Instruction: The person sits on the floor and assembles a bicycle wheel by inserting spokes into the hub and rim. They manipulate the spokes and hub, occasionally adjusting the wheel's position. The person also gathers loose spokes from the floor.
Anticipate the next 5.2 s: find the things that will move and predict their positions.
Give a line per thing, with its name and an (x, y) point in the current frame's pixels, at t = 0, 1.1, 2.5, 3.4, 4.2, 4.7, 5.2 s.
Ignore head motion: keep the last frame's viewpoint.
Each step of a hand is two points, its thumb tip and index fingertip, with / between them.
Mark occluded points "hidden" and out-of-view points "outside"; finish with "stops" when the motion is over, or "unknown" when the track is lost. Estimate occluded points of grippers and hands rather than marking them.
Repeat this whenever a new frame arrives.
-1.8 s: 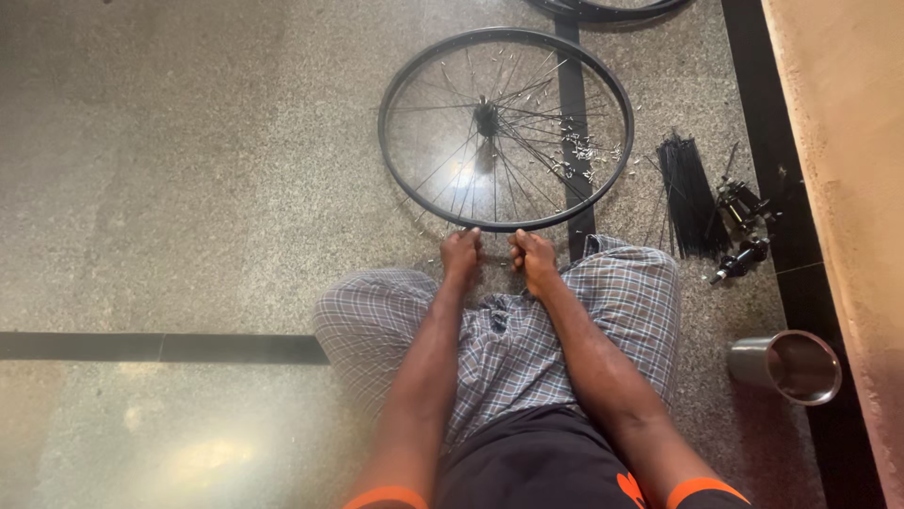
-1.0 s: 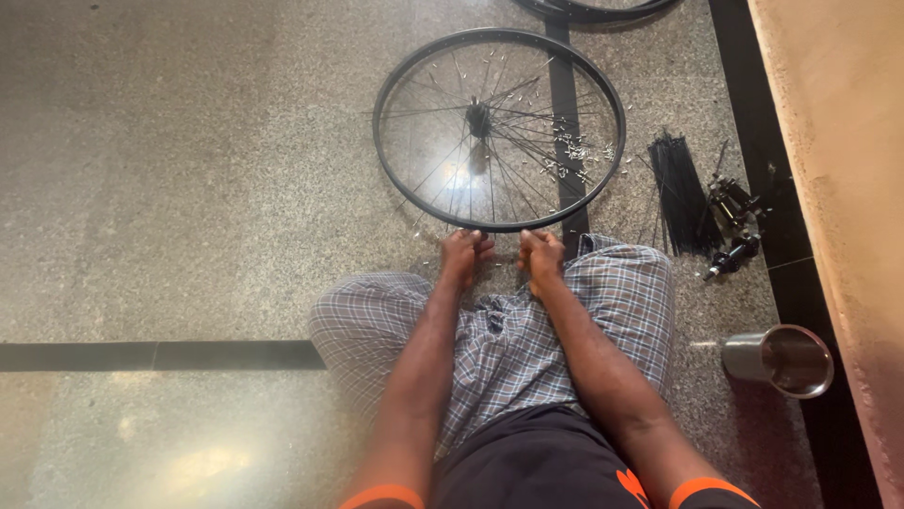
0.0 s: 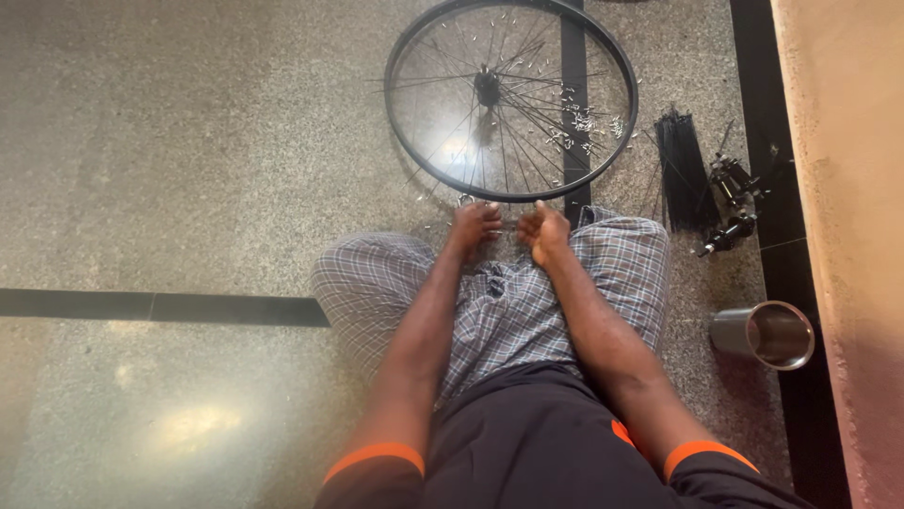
right hand: (540, 206)/(532, 212) (540, 201)/(542, 202) (513, 216)/(507, 224) (526, 210)/(523, 215) (506, 220)/(504, 228) (514, 220)/(507, 225) (515, 217)/(516, 215)

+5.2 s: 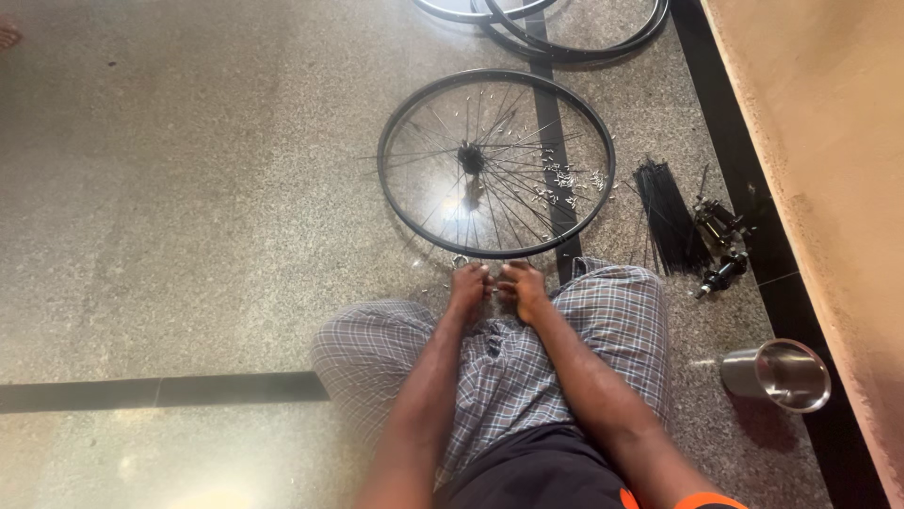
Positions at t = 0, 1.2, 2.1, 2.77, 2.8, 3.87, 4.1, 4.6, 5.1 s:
right hand: (506, 268)/(507, 265) (533, 242)/(521, 250) (514, 268)/(513, 278) (511, 267)/(507, 266) (513, 267)/(510, 262) (515, 265)/(511, 270) (518, 260)/(515, 266) (513, 263)/(515, 264) (509, 262)/(507, 267)

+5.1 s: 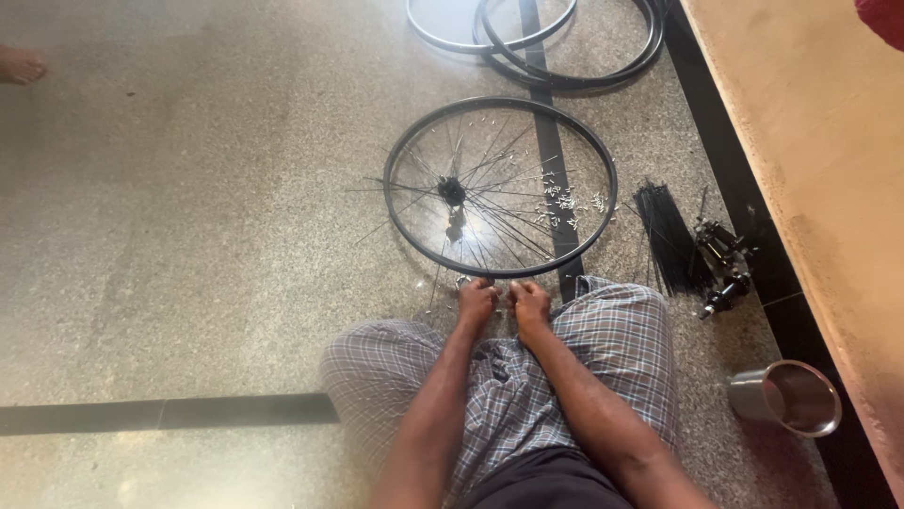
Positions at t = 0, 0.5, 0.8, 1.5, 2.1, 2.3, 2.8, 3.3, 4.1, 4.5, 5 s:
left hand: (500, 289)/(498, 285) (499, 290)/(500, 290) (499, 293)/(500, 290) (505, 290)/(504, 289) (502, 289)/(501, 292) (504, 290)/(503, 293) (505, 289)/(507, 289) (469, 291)/(466, 291) (485, 291)/(485, 294) stops

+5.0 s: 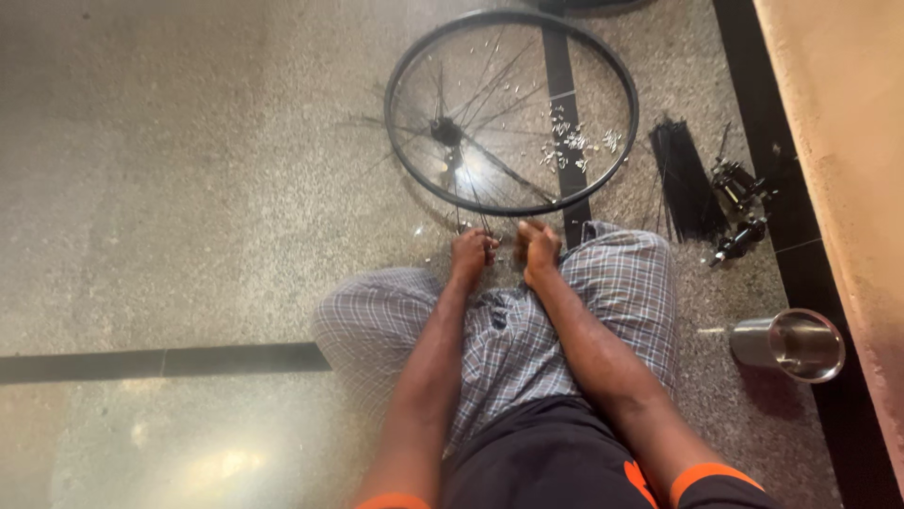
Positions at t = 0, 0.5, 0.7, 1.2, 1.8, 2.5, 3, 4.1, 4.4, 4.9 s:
left hand: (483, 239)/(491, 234) (485, 238)/(492, 232) (488, 238)/(495, 232) (488, 239)/(494, 232) (490, 239)/(494, 232) (493, 241)/(497, 232) (493, 230)/(497, 228) (473, 222)/(475, 225) (485, 223)/(488, 222) (482, 221)/(487, 216)
right hand: (521, 226)/(523, 224) (518, 230)/(522, 223) (523, 223)/(518, 231) (523, 225)/(517, 233) (522, 222)/(513, 234) (523, 224)/(520, 224) (500, 244)/(492, 252) (496, 244)/(492, 252) (498, 236)/(497, 245) (519, 231)/(513, 234)

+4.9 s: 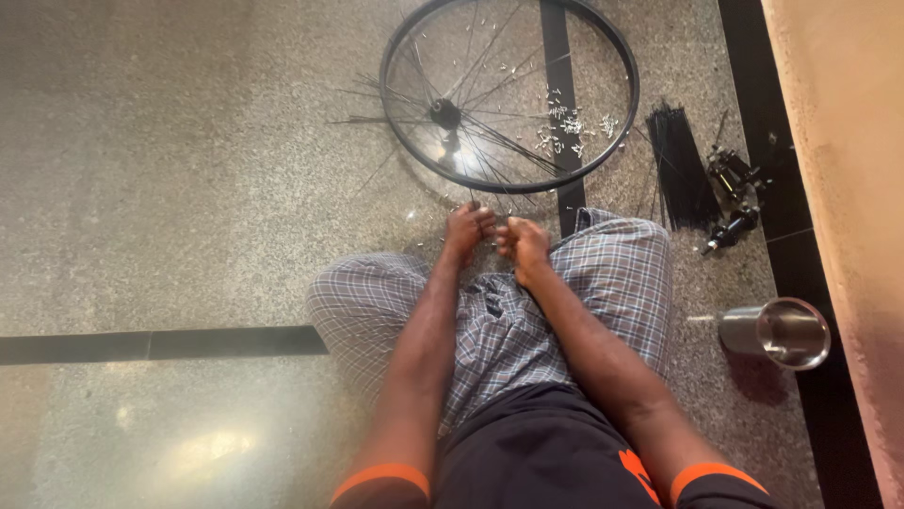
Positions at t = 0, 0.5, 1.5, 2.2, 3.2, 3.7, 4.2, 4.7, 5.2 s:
right hand: (517, 219)/(511, 221) (524, 219)/(514, 224) (514, 222)/(516, 218) (512, 222)/(515, 225) (520, 222)/(509, 234) (516, 220)/(517, 221) (519, 218)/(504, 227) (503, 224)/(500, 229) (485, 237)/(487, 236)

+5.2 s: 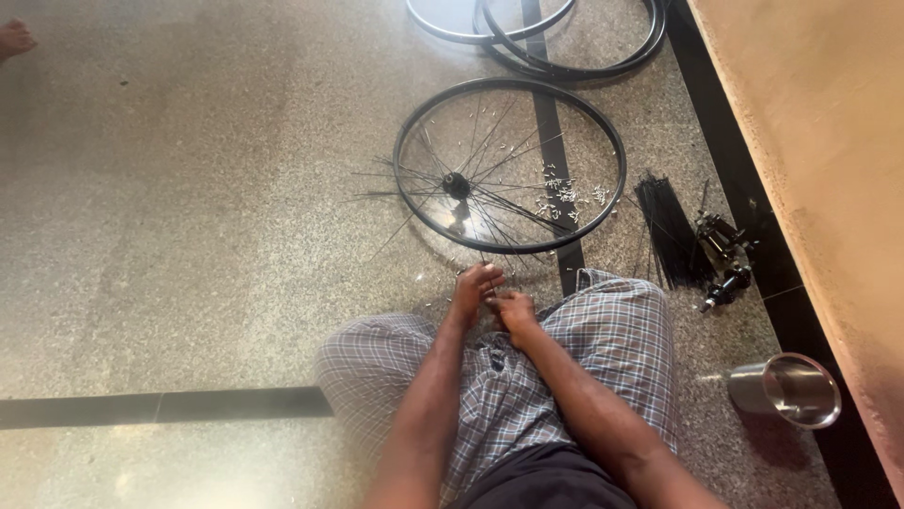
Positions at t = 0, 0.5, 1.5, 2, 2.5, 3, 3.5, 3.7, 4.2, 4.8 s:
right hand: (489, 298)/(490, 297) (491, 292)/(487, 292) (496, 295)/(491, 305) (505, 293)/(496, 301) (498, 300)/(492, 299) (495, 305)/(496, 301) (496, 305)/(491, 309) (491, 310)/(489, 315) (494, 308)/(492, 314) (499, 333)/(499, 330)

